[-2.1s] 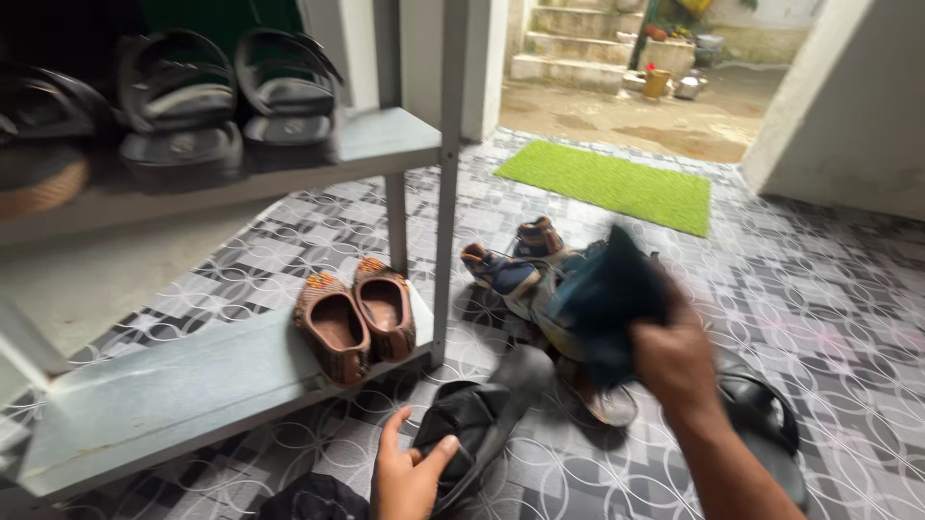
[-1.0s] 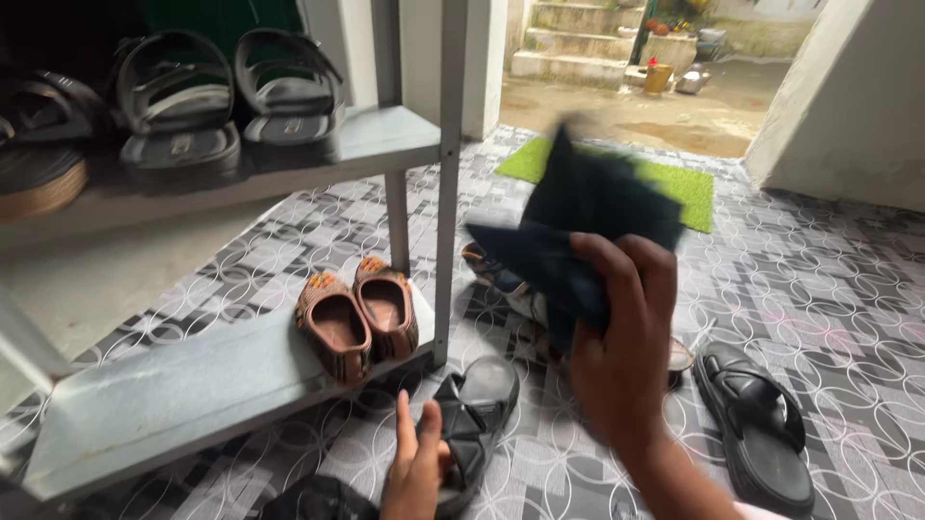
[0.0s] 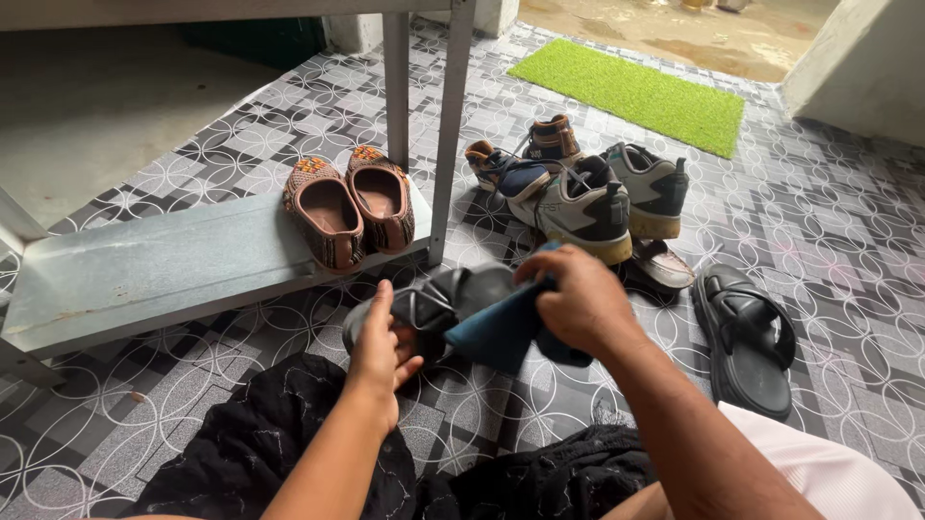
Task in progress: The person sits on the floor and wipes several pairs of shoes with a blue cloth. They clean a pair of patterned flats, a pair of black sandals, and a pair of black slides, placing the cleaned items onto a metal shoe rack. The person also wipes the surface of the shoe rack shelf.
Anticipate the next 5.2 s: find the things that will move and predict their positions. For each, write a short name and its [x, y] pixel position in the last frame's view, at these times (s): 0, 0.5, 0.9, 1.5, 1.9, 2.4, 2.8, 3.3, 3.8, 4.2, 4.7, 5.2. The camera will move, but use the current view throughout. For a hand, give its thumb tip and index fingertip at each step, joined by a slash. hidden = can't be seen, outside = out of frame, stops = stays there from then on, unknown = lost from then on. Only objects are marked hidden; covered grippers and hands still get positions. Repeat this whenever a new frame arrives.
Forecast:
blue cloth: [515, 325] [465, 240] [626, 179] [655, 112] [524, 340] [469, 335] [527, 326] [430, 309] [470, 322] [203, 263] [162, 258] [197, 262]
black cross-strap slide: [441, 306] [436, 318] [441, 320] [443, 324] [441, 334] [420, 317] [418, 307] [290, 321] [259, 298] [28, 348] [64, 360] [57, 359]
left hand: [382, 285]/[396, 311] [400, 289]/[410, 312] [385, 292]/[403, 318] [370, 301]/[400, 342] [371, 300]/[402, 343] [397, 295]/[402, 310] [395, 276]/[400, 285] [293, 339]/[246, 272] [256, 299]/[212, 264] [70, 336]/outside [93, 367]/[48, 336] [93, 362]/[32, 338]
right hand: [554, 300]/[519, 281] [514, 293]/[493, 287] [661, 215]/[643, 180] [670, 184]/[662, 154] [574, 337]/[537, 338] [542, 334]/[517, 341] [569, 320]/[540, 298] [408, 325]/[388, 278] [479, 354]/[469, 334] [252, 249]/[220, 203] [163, 280]/[176, 220] [221, 276]/[192, 231]

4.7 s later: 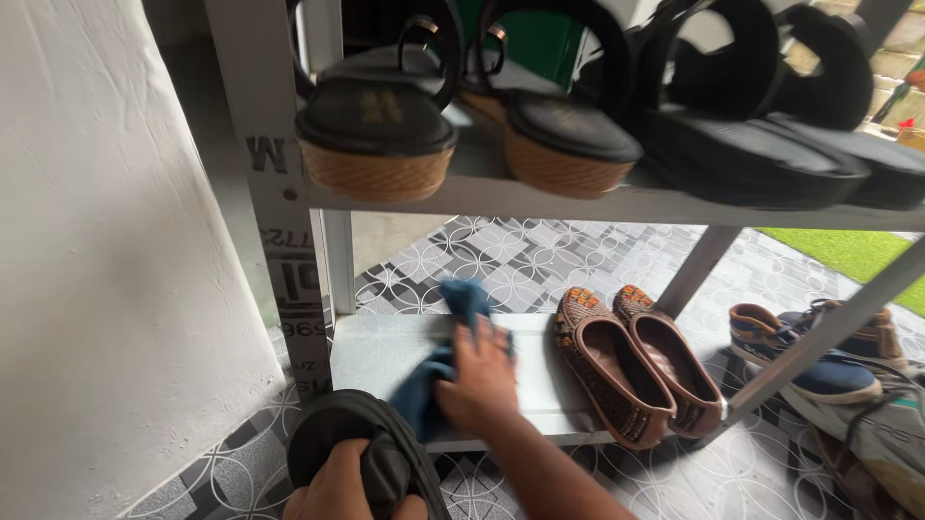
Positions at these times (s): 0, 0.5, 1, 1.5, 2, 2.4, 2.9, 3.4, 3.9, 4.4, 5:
blue cloth: [445, 361] [470, 372] [415, 329] [436, 353] [396, 323] [493, 334] [510, 375] [415, 351] [489, 376] [443, 345] [461, 360]
black cross-strap slide: [379, 469] [381, 472] [449, 467] [461, 471] [425, 456] [427, 467] [416, 456] [411, 456] [410, 452] [409, 445] [406, 444]
left hand: [404, 490]/[367, 433] [416, 490]/[360, 435] [470, 475]/[430, 415] [466, 452]/[430, 387] [446, 448]/[411, 396] [442, 452]/[407, 394] [444, 457]/[412, 398] [439, 468]/[402, 405] [444, 469]/[406, 413] [446, 478]/[408, 418] [445, 480]/[409, 419]
right hand: [443, 385]/[464, 325] [487, 393]/[473, 338] [430, 423]/[423, 359] [486, 444]/[453, 390] [423, 396]/[397, 345] [507, 369]/[507, 311] [515, 417]/[524, 353] [452, 419]/[419, 371] [483, 405]/[516, 341] [460, 376]/[472, 319] [489, 377]/[495, 328]

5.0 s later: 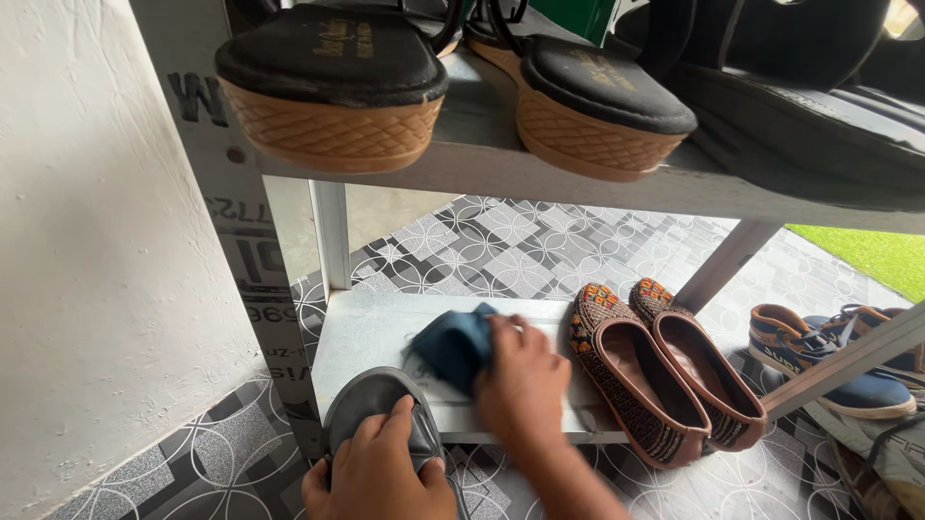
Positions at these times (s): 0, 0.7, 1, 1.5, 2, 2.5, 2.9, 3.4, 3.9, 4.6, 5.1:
blue cloth: [460, 347] [373, 327] [384, 342] [493, 339] [455, 352] [565, 492] [602, 501] stops
black cross-strap slide: [393, 436] [397, 441] [398, 453] [392, 454] [401, 460] [453, 453] [477, 420] [395, 352] [397, 357] [382, 349] [382, 349]
left hand: [433, 477]/[398, 410] [423, 466]/[398, 402] [422, 465]/[398, 403] [425, 460]/[399, 404] [433, 461]/[403, 399] [506, 486]/[482, 401] [545, 485]/[520, 387] [412, 415]/[381, 374] [427, 436]/[387, 380] outside/[620, 444] outside
right hand: [487, 369]/[497, 317] [380, 336]/[365, 316] [418, 365]/[388, 356] [482, 361]/[501, 318] [452, 386]/[436, 343] outside/[576, 503] outside/[540, 454] [451, 353]/[448, 337] [439, 365]/[446, 342] [675, 518]/[675, 443] outside

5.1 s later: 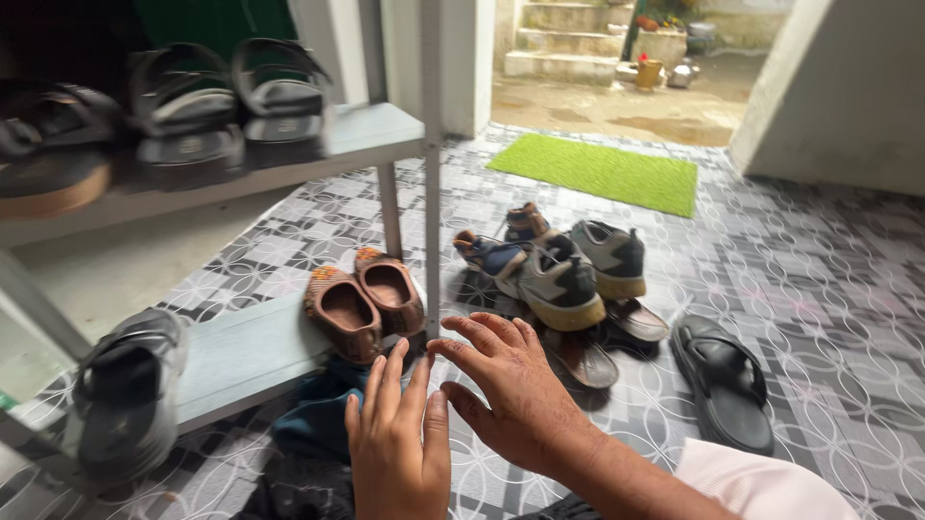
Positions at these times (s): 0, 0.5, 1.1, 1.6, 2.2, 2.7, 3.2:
black cross-strap slide: [723, 383] [723, 383] [723, 383] [740, 370] [570, 288] [520, 387] [505, 395]
left hand: [437, 395]/[423, 353] [560, 328]/[536, 297] [721, 290]/[700, 287] [715, 306]/[694, 311] [563, 306]/[540, 290] [430, 456]/[411, 430] outside/[374, 477]
right hand: [450, 396]/[433, 345] [556, 342]/[542, 306] [716, 293]/[727, 283] [734, 320]/[714, 328] [571, 288]/[559, 278] [455, 406]/[458, 370] [393, 489]/[382, 469]

